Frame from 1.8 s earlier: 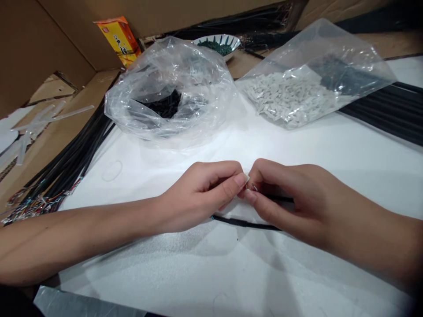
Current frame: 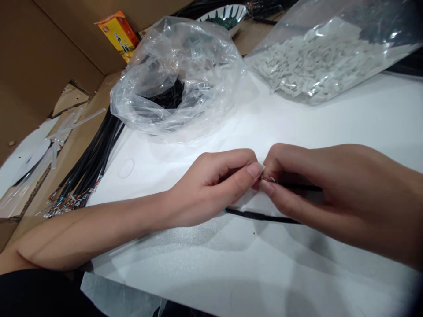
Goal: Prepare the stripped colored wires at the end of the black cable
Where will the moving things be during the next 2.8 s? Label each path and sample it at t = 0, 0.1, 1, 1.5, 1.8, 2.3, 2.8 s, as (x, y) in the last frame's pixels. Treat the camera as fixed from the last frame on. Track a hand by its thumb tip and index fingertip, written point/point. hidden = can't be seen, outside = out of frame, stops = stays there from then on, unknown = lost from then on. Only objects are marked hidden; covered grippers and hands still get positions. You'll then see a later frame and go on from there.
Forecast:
right hand: (261, 187)/(282, 193) (261, 186)/(282, 192) (263, 185)/(282, 191) (265, 185)/(281, 192) (265, 185)/(281, 191) (265, 184)/(279, 189) (265, 185)/(276, 183)

